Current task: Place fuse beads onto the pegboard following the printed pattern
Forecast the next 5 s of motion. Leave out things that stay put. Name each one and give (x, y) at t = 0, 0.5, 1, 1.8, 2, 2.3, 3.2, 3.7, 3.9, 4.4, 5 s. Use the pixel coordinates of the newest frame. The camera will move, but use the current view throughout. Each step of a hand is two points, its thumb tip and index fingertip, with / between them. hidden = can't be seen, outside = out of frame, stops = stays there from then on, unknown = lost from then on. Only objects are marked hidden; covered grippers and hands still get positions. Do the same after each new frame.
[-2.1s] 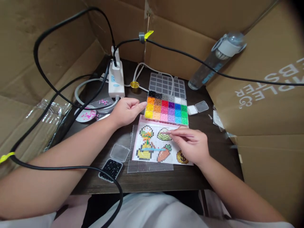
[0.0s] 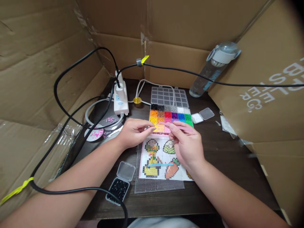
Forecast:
pink tweezers: (170, 125) (171, 126) (170, 127) (209, 130) (209, 130) (207, 131) (210, 130) (208, 142) (204, 143) (204, 143) (200, 144)
left hand: (154, 129)/(154, 130) (155, 129)/(156, 129) (155, 129)/(155, 131) (146, 122)/(134, 131) stops
right hand: (169, 125)/(172, 123) (168, 126)/(171, 124) (168, 125)/(171, 123) (207, 131)/(212, 128) (201, 132)/(205, 129) (202, 133)/(205, 130) (204, 130)/(206, 127) (203, 144)/(202, 141) (201, 144)/(199, 143) (199, 145)/(197, 143) (194, 145)/(193, 143)

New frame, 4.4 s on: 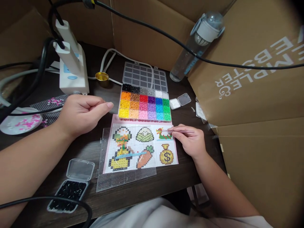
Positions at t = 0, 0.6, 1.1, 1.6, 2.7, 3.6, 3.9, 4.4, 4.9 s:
pink tweezers: (178, 131) (173, 132) (152, 140) (150, 141) (160, 129) (162, 115) (165, 114) (168, 112) (146, 127)
right hand: (173, 133)/(171, 131) (167, 134)/(167, 132) (144, 143)/(140, 141) (144, 143)/(140, 141) (156, 130)/(155, 128) (160, 116)/(162, 113) (162, 114)/(164, 112) (166, 111)/(167, 111) (141, 131)/(139, 129)

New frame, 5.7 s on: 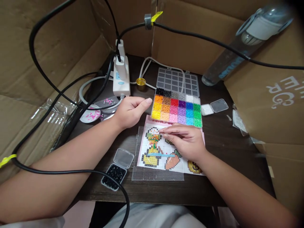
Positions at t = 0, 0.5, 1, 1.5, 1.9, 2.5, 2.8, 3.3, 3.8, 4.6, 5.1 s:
pink tweezers: (171, 133) (170, 133) (171, 132) (170, 133) (171, 133) (170, 132) (171, 132) (178, 134) (178, 133) (187, 123) (180, 100)
left hand: (153, 100)/(138, 114) (153, 101)/(137, 114) (155, 101)/(136, 114) (155, 101)/(137, 114) (156, 101)/(136, 113) (156, 101)/(137, 114) (156, 102)/(137, 113) (153, 101)/(137, 114) (151, 101)/(138, 114) (148, 100)/(134, 111) (147, 101)/(132, 110)
right hand: (164, 135)/(160, 133) (163, 135)/(160, 132) (163, 134)/(161, 132) (163, 135)/(160, 132) (163, 134)/(160, 132) (164, 134)/(161, 132) (164, 133)/(162, 132) (170, 136)/(168, 134) (171, 136)/(169, 134) (181, 124)/(180, 121) (173, 102)/(172, 100)

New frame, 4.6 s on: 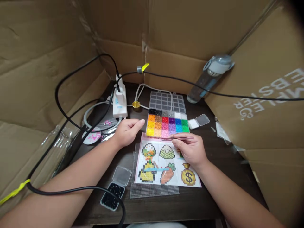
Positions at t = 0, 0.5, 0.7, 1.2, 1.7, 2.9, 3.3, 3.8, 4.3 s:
pink tweezers: (177, 139) (169, 120) (166, 124) (164, 126) (164, 126) (163, 126) (168, 123) (176, 151) (170, 150)
right hand: (171, 140)/(171, 137) (164, 122)/(163, 120) (159, 124)/(158, 123) (159, 126)/(158, 125) (158, 126)/(157, 126) (158, 126)/(157, 125) (162, 124)/(162, 124) (170, 150)/(169, 149) (165, 152)/(164, 151)

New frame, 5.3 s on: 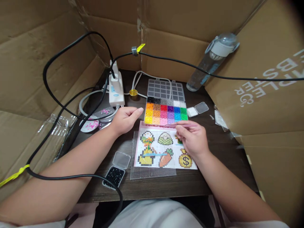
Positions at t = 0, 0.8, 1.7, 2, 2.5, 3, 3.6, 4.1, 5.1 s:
pink tweezers: (181, 125) (189, 118) (194, 116) (199, 116) (199, 117) (186, 116) (160, 113) (159, 114) (175, 119)
right hand: (176, 126)/(176, 125) (189, 116)/(188, 118) (197, 117)/(197, 115) (203, 116)/(203, 113) (202, 118)/(203, 116) (187, 118)/(185, 114) (155, 114)/(153, 112) (154, 114)/(152, 112) (169, 120)/(165, 118)

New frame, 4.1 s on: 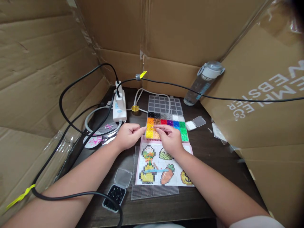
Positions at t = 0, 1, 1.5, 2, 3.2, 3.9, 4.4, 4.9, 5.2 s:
pink tweezers: (161, 129) (176, 135) (169, 152) (169, 152) (200, 128) (192, 130) (162, 123) (162, 128) (162, 127)
right hand: (156, 129)/(154, 127) (170, 135)/(166, 134) (165, 152)/(161, 151) (165, 153)/(161, 152) (206, 125)/(199, 126) (192, 128)/(188, 127) (157, 123)/(156, 123) (157, 127)/(155, 127) (156, 127)/(155, 128)

